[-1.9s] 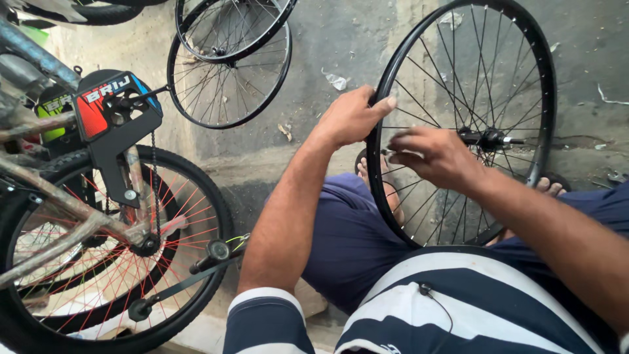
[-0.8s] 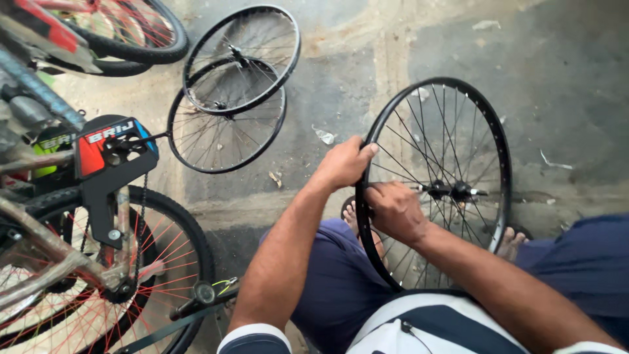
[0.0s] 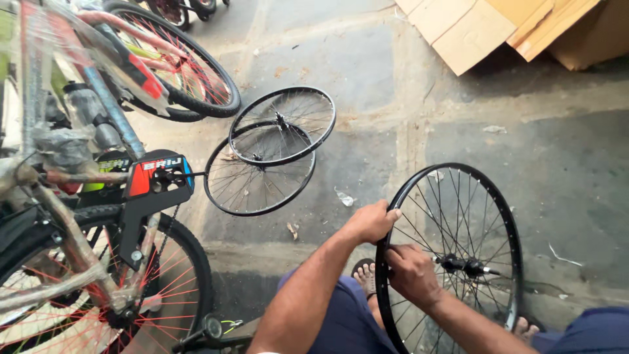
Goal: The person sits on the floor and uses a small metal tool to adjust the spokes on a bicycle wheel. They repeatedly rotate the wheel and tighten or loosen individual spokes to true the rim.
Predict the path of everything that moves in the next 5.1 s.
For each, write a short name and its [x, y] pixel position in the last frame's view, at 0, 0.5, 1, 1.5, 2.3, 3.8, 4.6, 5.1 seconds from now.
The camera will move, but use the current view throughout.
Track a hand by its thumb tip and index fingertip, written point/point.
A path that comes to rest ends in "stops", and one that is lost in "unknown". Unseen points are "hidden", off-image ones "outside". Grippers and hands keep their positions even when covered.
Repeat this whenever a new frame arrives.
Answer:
black spoked bicycle wheel without tire: [449, 265] [450, 245] [435, 237] [414, 243] [418, 245] [465, 226] [429, 233] [384, 233]
small round metal spoke wrench: [391, 279] [389, 251] [364, 251] [344, 268] [352, 239] [409, 236] [423, 192] [351, 212]
left hand: [401, 210]/[386, 212] [399, 193]/[384, 194] [378, 180]/[368, 171] [351, 202]/[346, 192] [359, 199]/[348, 210] [391, 232]/[383, 205] [367, 257]/[349, 207] [347, 320]/[316, 271]
right hand: [379, 260]/[376, 250] [382, 251]/[383, 236] [359, 259]/[358, 242] [347, 268]/[338, 263] [347, 244]/[347, 235] [402, 237]/[409, 221] [415, 194]/[425, 193] [349, 223]/[353, 213]

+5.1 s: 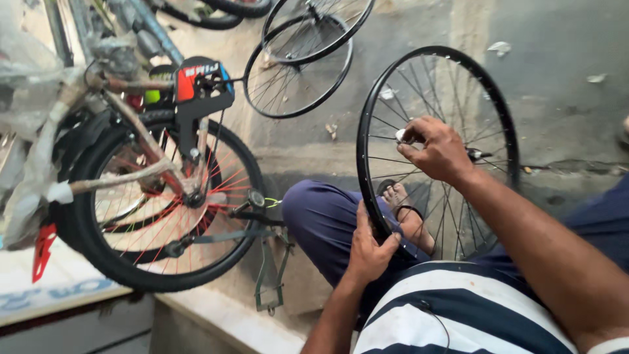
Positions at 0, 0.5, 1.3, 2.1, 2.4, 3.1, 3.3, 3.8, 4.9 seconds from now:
black spoked bicycle wheel without tire: [438, 155] [438, 170] [442, 178] [416, 178] [417, 183] [425, 183] [420, 177] [431, 182] [441, 183]
small round metal spoke wrench: [403, 136] [368, 161] [365, 179] [379, 175] [367, 191] [361, 191] [359, 191] [376, 205] [377, 216]
left hand: [398, 235]/[368, 194] [376, 230]/[366, 210] [370, 233]/[365, 220] [337, 160]/[338, 154] [337, 172]/[339, 167] [350, 164]/[350, 159] [362, 217]/[342, 197] [352, 177]/[344, 159] [358, 173]/[355, 162]
right hand: [400, 147]/[405, 137] [376, 162]/[371, 158] [366, 180]/[366, 174] [379, 186]/[384, 178] [370, 200]/[371, 191] [357, 194]/[362, 193] [362, 203]/[364, 192] [380, 215]/[379, 207] [381, 225]/[370, 210]

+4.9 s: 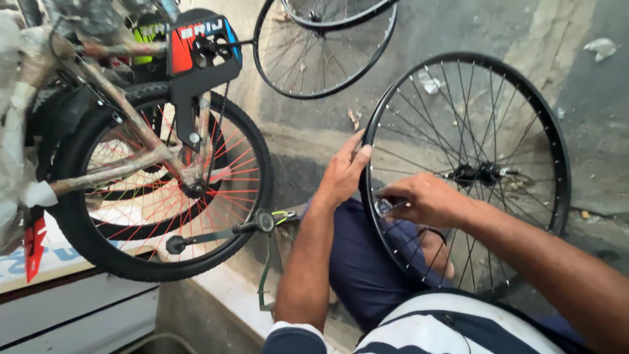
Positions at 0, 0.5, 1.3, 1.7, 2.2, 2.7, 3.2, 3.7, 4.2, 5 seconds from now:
black spoked bicycle wheel without tire: [465, 175] [470, 172] [470, 172] [465, 164] [471, 168] [474, 168] [474, 166] [477, 170] [479, 169] [481, 167]
small round metal spoke wrench: [383, 206] [385, 205] [397, 210] [400, 186] [383, 194] [389, 197] [390, 200] [392, 199] [394, 197] [399, 204]
left hand: [368, 150]/[366, 133] [375, 149]/[368, 132] [387, 214]/[367, 186] [371, 138]/[367, 116] [376, 136]/[373, 115] [385, 129]/[379, 118] [388, 129]/[380, 118] [385, 130]/[378, 121] [390, 127]/[383, 120] [394, 131]/[387, 123]
right hand: [387, 218]/[376, 198] [396, 220]/[391, 209] [402, 215]/[398, 205] [407, 199]/[407, 188] [382, 206]/[380, 191] [391, 211]/[380, 191] [401, 205]/[402, 196] [391, 202]/[395, 199] [392, 206]/[382, 191] [397, 217]/[388, 201]

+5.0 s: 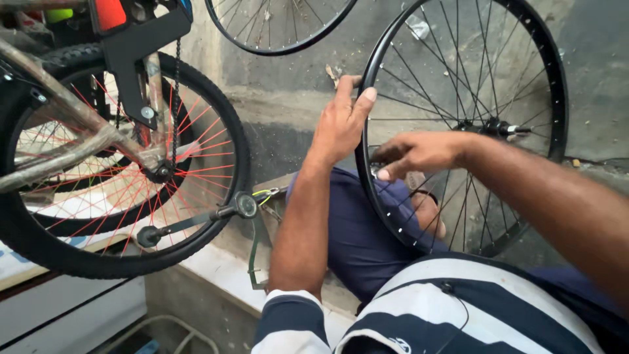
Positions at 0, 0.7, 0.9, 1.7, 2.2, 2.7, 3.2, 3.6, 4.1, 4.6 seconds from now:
small round metal spoke wrench: [377, 171] [375, 167] [373, 169] [409, 127] [397, 76] [392, 64] [394, 75] [401, 122] [364, 152] [367, 150]
left hand: [369, 91]/[360, 82] [368, 91]/[359, 82] [368, 89]/[358, 80] [361, 92]/[353, 83] [362, 92]/[357, 82] [366, 91]/[361, 80] [373, 110]/[365, 96] [367, 93]/[349, 58] [355, 73]/[353, 59] [361, 68]/[356, 57]
right hand: [376, 185]/[366, 168] [384, 183]/[379, 165] [372, 182]/[363, 165] [408, 143]/[413, 125] [392, 84]/[398, 77] [381, 71]/[393, 60] [386, 78]/[395, 69] [402, 138]/[407, 130] [369, 155]/[364, 145] [375, 165]/[373, 155]

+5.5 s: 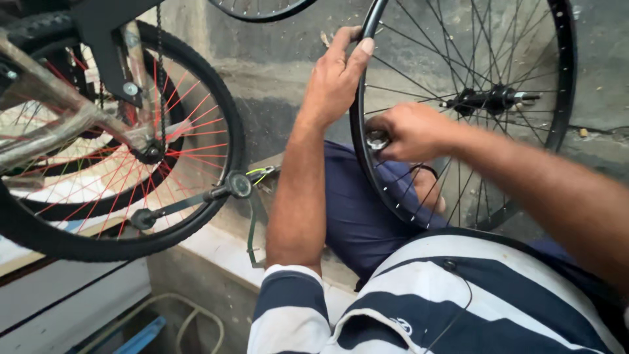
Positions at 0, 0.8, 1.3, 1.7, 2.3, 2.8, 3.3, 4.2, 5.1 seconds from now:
black spoked bicycle wheel without tire: [464, 100] [468, 80] [465, 83] [454, 83] [463, 86] [462, 83] [464, 83] [468, 76] [470, 72]
small round metal spoke wrench: [377, 140] [383, 107] [387, 85] [381, 117] [372, 120] [365, 123] [372, 124] [385, 117] [384, 126]
left hand: [368, 40]/[362, 29] [368, 107]/[344, 67] [361, 91]/[341, 51] [351, 67]/[341, 31] [365, 51]/[352, 29] [364, 39]/[353, 33] [368, 40]/[357, 29] [382, 33]/[368, 24] [380, 38]/[366, 28]
right hand: [382, 152]/[374, 137] [382, 108]/[372, 98] [401, 88]/[377, 71] [386, 126]/[385, 112] [364, 126]/[369, 116] [366, 142]/[357, 124] [378, 127]/[378, 116] [391, 121]/[375, 104] [385, 135]/[377, 120]

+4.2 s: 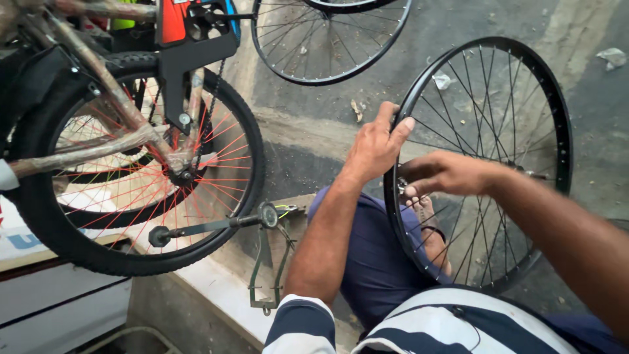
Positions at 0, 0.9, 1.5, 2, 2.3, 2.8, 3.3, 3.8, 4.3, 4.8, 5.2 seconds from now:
black spoked bicycle wheel without tire: [479, 165] [480, 163] [479, 165] [470, 167] [470, 165] [459, 153] [442, 134] [450, 133] [468, 161] stops
small round metal spoke wrench: [403, 187] [401, 195] [397, 188] hidden hidden hidden hidden hidden [436, 165] [413, 182] [416, 181]
left hand: [408, 120]/[397, 111] [406, 124]/[395, 113] [393, 167]/[375, 138] [384, 123]/[380, 103] [386, 123]/[381, 102] [385, 107]/[379, 90] [352, 103]/[342, 88] [369, 98]/[362, 84] [393, 110]/[388, 95] stops
right hand: [408, 191]/[395, 174] [401, 203]/[394, 188] [408, 194]/[401, 184] [413, 173]/[415, 164] [427, 161]/[425, 155] [580, 125]/[574, 121] [465, 228]/[442, 200] [550, 198]/[563, 179] [433, 183]/[438, 169] [412, 196]/[414, 183] [410, 199]/[417, 180]

